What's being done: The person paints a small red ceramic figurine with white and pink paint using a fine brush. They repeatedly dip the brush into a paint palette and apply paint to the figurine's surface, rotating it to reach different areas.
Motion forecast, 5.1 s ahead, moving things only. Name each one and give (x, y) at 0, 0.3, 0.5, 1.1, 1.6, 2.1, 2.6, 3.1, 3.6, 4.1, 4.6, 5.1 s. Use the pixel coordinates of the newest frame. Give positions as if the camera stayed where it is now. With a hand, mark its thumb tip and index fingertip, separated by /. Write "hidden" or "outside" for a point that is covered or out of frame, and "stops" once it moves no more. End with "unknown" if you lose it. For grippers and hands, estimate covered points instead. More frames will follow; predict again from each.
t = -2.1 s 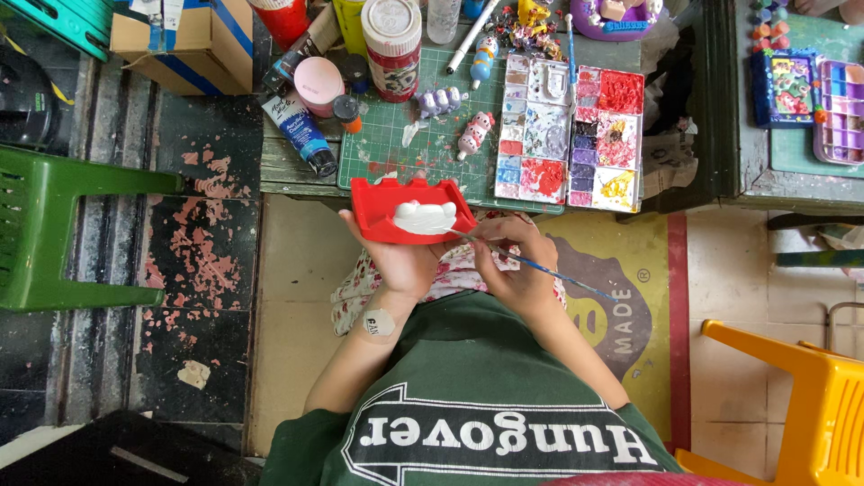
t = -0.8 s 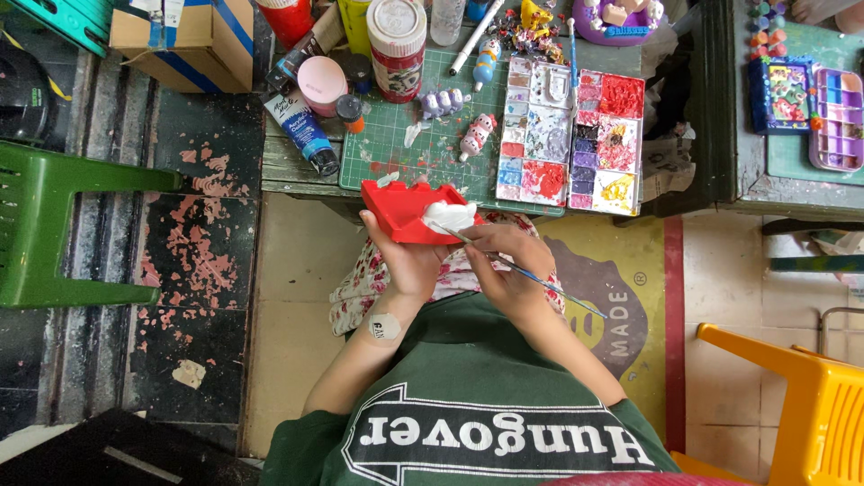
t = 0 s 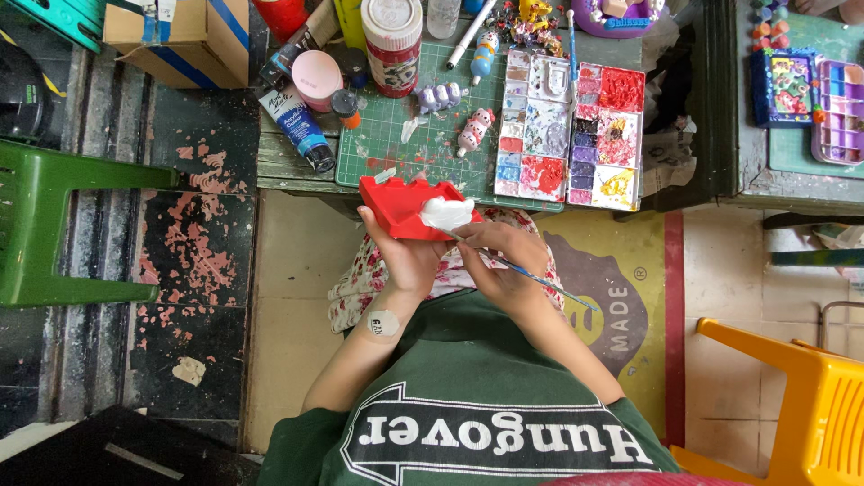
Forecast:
red ceramic tray figurine with white cat: (417, 211) (415, 209) (413, 209) (409, 208) (405, 207) (405, 208) (406, 207) (406, 207) (404, 193) (475, 89) (572, 113) (554, 215)
fine blue paintbrush: (517, 269) (518, 270) (518, 268) (524, 264) (530, 259) (518, 270) (517, 278) (509, 287) (594, 250) (601, 159) (691, 240) (659, 349)
left hand: (356, 210)/(400, 175) (352, 210)/(397, 174) (349, 212)/(396, 175) (336, 213)/(389, 172) (336, 215)/(386, 173) (347, 224)/(381, 175) (349, 224)/(387, 176) (349, 223)/(388, 176) (345, 196)/(397, 147) (409, 66)/(471, 38) (519, 76)/(583, 71) (539, 255)/(516, 219)
right hand: (459, 242)/(473, 240) (460, 242)/(474, 240) (462, 243)/(476, 241) (467, 239)/(479, 237) (484, 232)/(498, 228) (466, 245)/(483, 243) (461, 249)/(480, 246) (459, 252)/(470, 253) (553, 217)/(567, 218) (562, 145)/(567, 145) (688, 218)/(691, 222) (651, 329)/(658, 327)

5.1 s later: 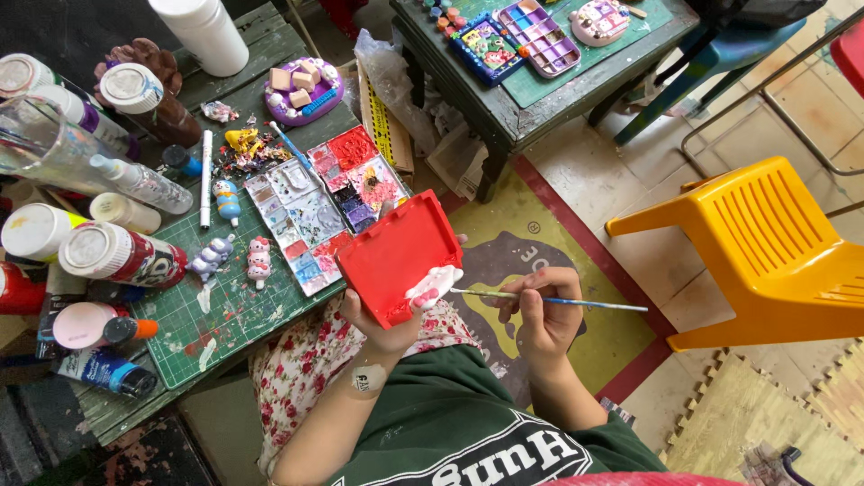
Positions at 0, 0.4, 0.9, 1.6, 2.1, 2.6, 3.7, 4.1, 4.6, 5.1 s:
red ceramic tray figurine with white cat: (400, 258) (390, 267) (388, 274) (402, 294) (370, 267) (283, 259) (231, 330) (287, 329) (283, 333) (240, 356)
fine blue paintbrush: (548, 300) (538, 303) (530, 323) (526, 291) (517, 258) (497, 254) (414, 188) (136, 126) (204, 114) (406, 232)
left hand: (421, 291)/(365, 289) (413, 302)/(350, 316) (392, 322)/(357, 247) (364, 241)/(391, 220) (393, 333)/(315, 236) (294, 307)/(235, 228) (195, 400)/(193, 315) (243, 386)/(282, 289) (218, 400)/(275, 301) (190, 422)/(240, 306)
right hand: (530, 289)/(535, 282) (509, 295)/(517, 285) (498, 305)/(507, 296) (502, 278)/(506, 272) (496, 252)/(504, 248) (474, 250)/(482, 244) (396, 183)/(402, 185) (136, 132)/(134, 110) (206, 113)/(221, 109) (416, 226)/(414, 220)

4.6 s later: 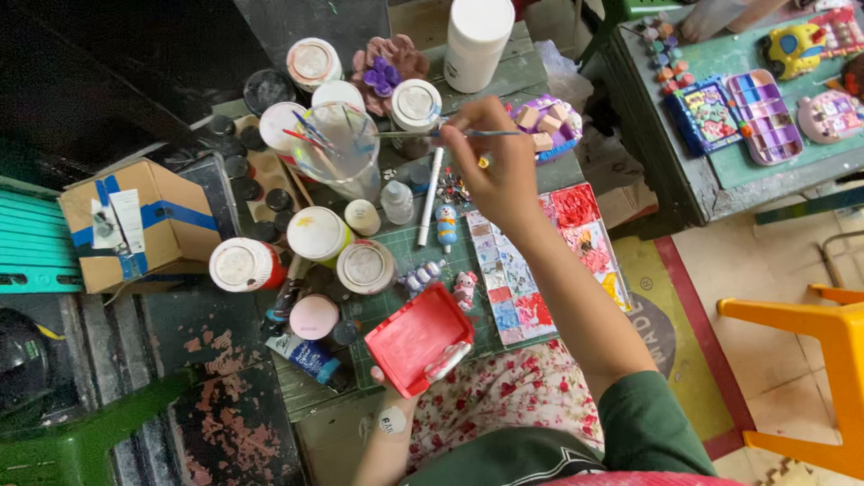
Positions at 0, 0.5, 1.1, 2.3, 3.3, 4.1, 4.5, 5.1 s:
red ceramic tray figurine with white cat: (420, 339) (383, 352) (385, 346) (421, 323) (403, 338) (409, 344) (414, 326) (450, 383)
fine blue paintbrush: (445, 134) (556, 277) (552, 281) (367, 131) (565, 284) (558, 295) (614, 280) (591, 292)
left hand: (362, 389)/(411, 300) (343, 407)/(383, 298) (339, 398)/(386, 291) (360, 348)/(403, 286) (344, 376)/(404, 297) (361, 385)/(419, 300) (362, 358)/(393, 294) (433, 449)/(433, 311)
right hand: (449, 134)/(462, 132) (570, 275)/(569, 268) (555, 276)/(556, 270) (359, 125)/(373, 112) (573, 281)/(577, 274) (566, 292)/(569, 279) (595, 263)/(592, 257) (608, 287)/(589, 279)

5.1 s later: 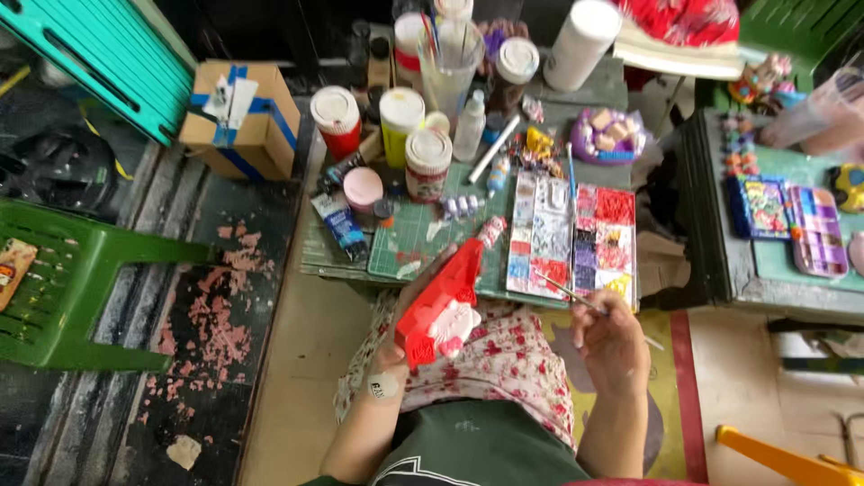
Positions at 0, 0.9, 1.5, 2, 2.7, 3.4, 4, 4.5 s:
red ceramic tray figurine with white cat: (440, 306) (447, 318) (450, 316) (450, 325) (450, 284) (396, 310) (431, 307) (449, 297)
fine blue paintbrush: (597, 311) (574, 348) (568, 349) (560, 378) (616, 341) (548, 276) (607, 297) (521, 293)
left hand: (402, 346)/(451, 248) (393, 366)/(466, 270) (391, 361)/(467, 268) (416, 395)/(461, 287) (440, 341)/(433, 228) (377, 346)/(403, 277) (446, 306)/(411, 252) (460, 317)/(434, 245)
right hand: (615, 309)/(599, 299) (549, 341)/(550, 340) (542, 341)/(542, 342) (526, 357)/(525, 355) (596, 326)/(593, 321) (532, 272)/(535, 273) (575, 284)/(579, 280) (508, 291)/(507, 289)

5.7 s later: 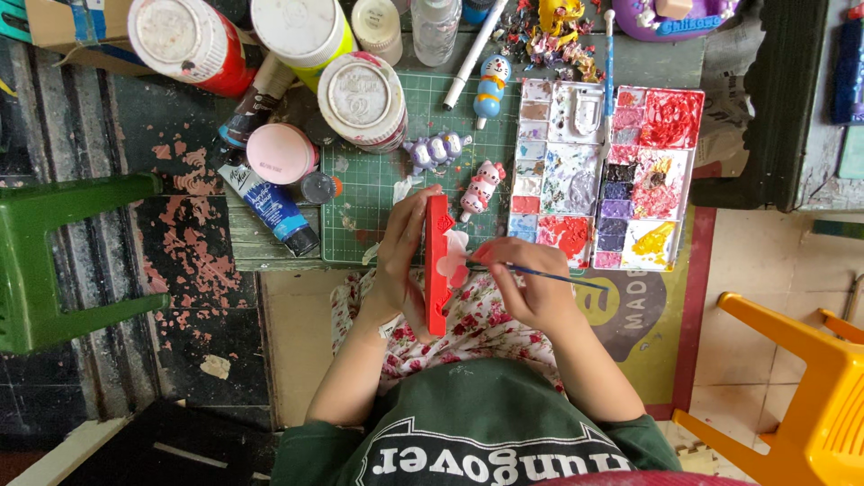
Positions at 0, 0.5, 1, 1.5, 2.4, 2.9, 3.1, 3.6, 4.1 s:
fine blue paintbrush: (532, 271) (521, 236) (529, 219) (524, 226) (520, 269) (510, 276) (506, 279) (512, 279) (512, 283)
left hand: (453, 260)/(424, 193) (453, 269)/(424, 197) (452, 266)/(424, 201) (450, 257)/(424, 200) (445, 253)/(417, 196) (442, 256)/(416, 196) (440, 254)/(416, 196) (434, 248)/(416, 198) (442, 251)/(415, 197)
right hand: (494, 261)/(494, 258) (503, 235)/(499, 235) (506, 219)/(500, 221) (500, 225)/(493, 227) (479, 255)/(478, 251) (472, 262)/(472, 254) (470, 270)/(469, 264) stops

